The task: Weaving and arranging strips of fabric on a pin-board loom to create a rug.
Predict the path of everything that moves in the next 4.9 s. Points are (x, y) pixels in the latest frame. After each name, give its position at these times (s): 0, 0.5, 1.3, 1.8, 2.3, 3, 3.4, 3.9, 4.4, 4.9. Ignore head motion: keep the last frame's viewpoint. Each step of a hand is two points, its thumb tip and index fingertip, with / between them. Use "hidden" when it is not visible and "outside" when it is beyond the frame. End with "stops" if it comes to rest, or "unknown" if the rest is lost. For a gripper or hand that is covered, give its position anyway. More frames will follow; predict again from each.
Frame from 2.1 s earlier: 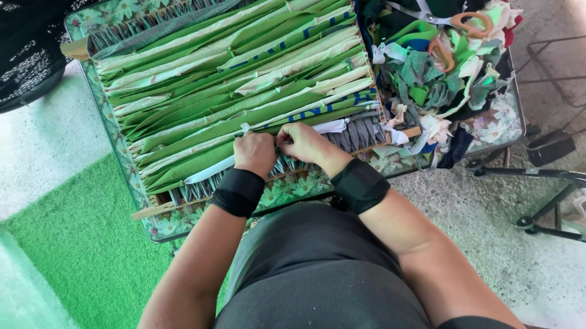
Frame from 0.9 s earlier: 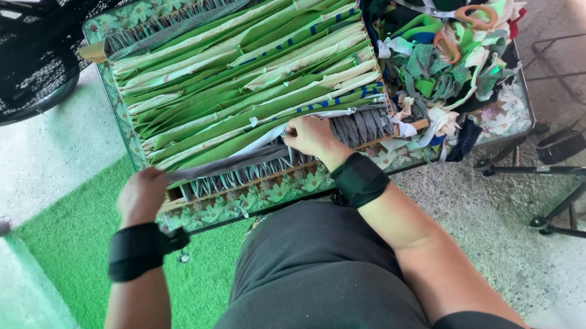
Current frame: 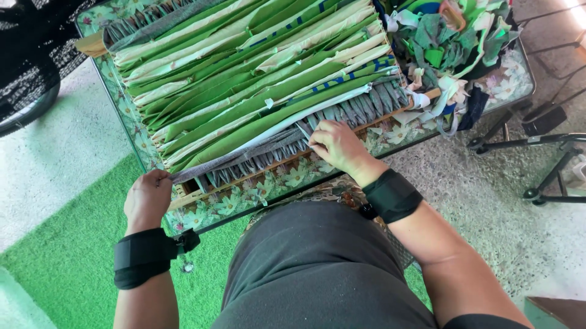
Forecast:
gray fabric strip: (236, 158) (236, 156) (326, 65) (346, 94) (306, 133) (293, 130) (302, 126) (294, 134) (292, 133) (259, 152)
left hand: (166, 179)/(165, 174) (167, 178)/(167, 173) (284, 101)/(288, 101) (291, 132)/(290, 137) (297, 141)/(293, 140) (285, 129)/(286, 125) (300, 129)/(301, 125) (296, 144)/(289, 140) (290, 141)/(289, 136) (222, 160)/(223, 161)
right hand: (312, 147)/(314, 146) (317, 149)/(320, 142) (325, 61)/(321, 51) (342, 85)/(345, 66) (302, 123)/(302, 120) (298, 136)/(299, 127) (303, 134)/(304, 126) (296, 130)/(301, 128) (295, 134)/(289, 136) (300, 128)/(300, 126)

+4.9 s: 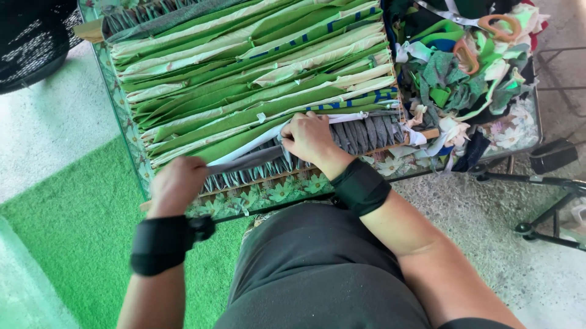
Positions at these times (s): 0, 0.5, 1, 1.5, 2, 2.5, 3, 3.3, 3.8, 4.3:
gray fabric strip: (244, 162) (222, 166) (237, 127) (325, 108) (287, 140) (286, 146) (282, 144) (285, 135) (240, 159) (222, 158)
left hand: (205, 169)/(207, 169) (151, 183)/(156, 181) (216, 124)/(225, 117) (274, 148)/(278, 146) (276, 156)/(281, 146) (279, 148)/(273, 150) (281, 152)/(282, 152) (284, 151)/(280, 138) (196, 170)/(193, 176) (156, 179)/(157, 184)
right hand: (286, 141)/(287, 139) (292, 149)/(290, 143) (230, 157)/(231, 134) (315, 80)/(321, 73) (285, 147)/(284, 134) (286, 136)/(288, 140) (282, 147)/(287, 136) (282, 140)/(284, 130) (289, 132)/(287, 128) (286, 144)/(283, 138)

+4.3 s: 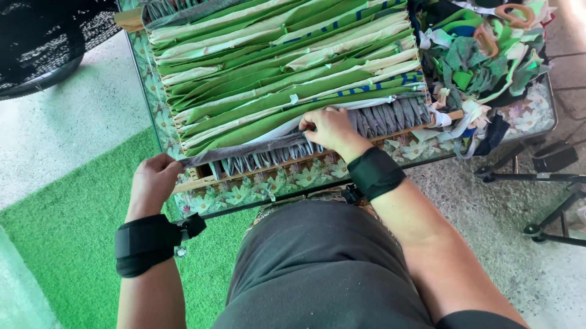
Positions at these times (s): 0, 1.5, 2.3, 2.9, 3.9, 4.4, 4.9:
gray fabric strip: (243, 149) (296, 136) (281, 146) (241, 157) (249, 133) (321, 77) (295, 130)
left hand: (179, 165)/(178, 171) (285, 141)/(283, 142) (264, 152)/(261, 149) (187, 170)/(185, 165) (210, 137)/(215, 127) (293, 145)/(294, 145) (289, 145)/(281, 146)
right hand: (305, 137)/(303, 131) (299, 134)/(294, 133) (301, 136)/(303, 134) (295, 144)/(299, 135) (267, 135)/(266, 96) (328, 81)/(330, 71) (303, 133)/(296, 129)

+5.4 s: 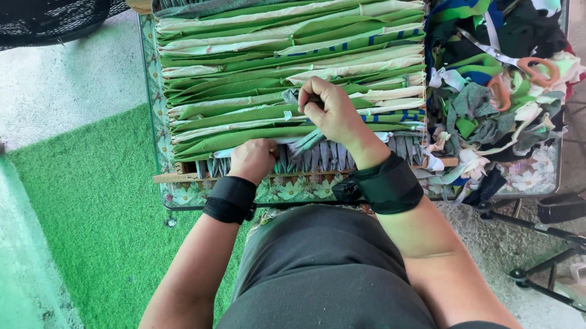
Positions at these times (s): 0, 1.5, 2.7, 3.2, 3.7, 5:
gray fabric strip: (304, 119) (268, 141) (223, 157) (209, 150) (267, 104) (276, 156)
left hand: (272, 153)/(278, 152) (267, 151)/(265, 143) (167, 163)/(168, 158) (157, 148)/(157, 139) (259, 141)/(258, 142) (271, 157)/(266, 153)
right hand: (307, 105)/(305, 105) (271, 148)/(278, 150) (283, 169)/(282, 168) (243, 158)/(246, 134) (255, 117)/(255, 102) (273, 150)/(275, 153)

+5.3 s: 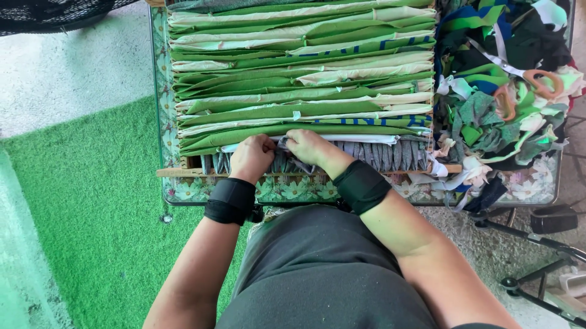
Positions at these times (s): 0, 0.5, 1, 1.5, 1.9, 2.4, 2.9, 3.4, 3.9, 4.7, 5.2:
gray fabric strip: (284, 146) (279, 147) (273, 148) (268, 141) (223, 153) (239, 117) (278, 113) (276, 132) (273, 141) (240, 147) (225, 150)
left hand: (271, 151)/(271, 146) (277, 148)/(265, 141) (266, 158)/(276, 148) (260, 149)/(261, 142) (173, 152)/(174, 150) (233, 122)/(236, 113) (265, 139)/(266, 142) (280, 143)/(268, 139) (268, 145)/(265, 141) (211, 151)/(216, 146) (177, 153)/(180, 146)
right hand: (286, 141)/(287, 142) (280, 145)/(282, 143) (281, 150)/(280, 147) (273, 142)/(277, 136) (273, 147)/(276, 141) (237, 132)/(243, 119) (280, 117)/(278, 115) (277, 133)/(273, 140) (278, 142)/(282, 140) (270, 135)/(276, 134) (272, 141)/(278, 136)

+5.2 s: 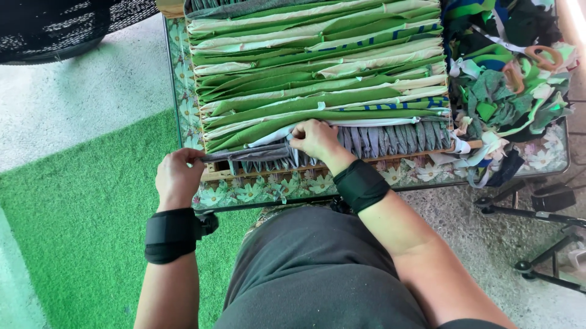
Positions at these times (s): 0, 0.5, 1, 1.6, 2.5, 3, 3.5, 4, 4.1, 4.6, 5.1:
gray fabric strip: (245, 154) (268, 132) (292, 114) (287, 141) (279, 141) (243, 155) (284, 121) (283, 133) (283, 134) (280, 147) (275, 148)
left hand: (199, 160)/(201, 154) (246, 129)/(248, 120) (274, 148)/(280, 147) (278, 147)/(276, 144) (275, 145)/(272, 145) (202, 161)/(198, 159) (263, 119)/(264, 122) (275, 147)/(276, 147) (277, 153)/(272, 145) (266, 148)/(265, 147) (272, 149)/(272, 146)
right hand: (289, 144)/(293, 139) (260, 141)/(260, 117) (289, 114)/(283, 115) (283, 139)/(283, 142) (279, 142)/(282, 139) (283, 149)/(284, 141) (278, 115)/(272, 118) (282, 128)/(275, 135) (283, 133)/(276, 140) (280, 143)/(271, 141) (279, 151)/(281, 147)

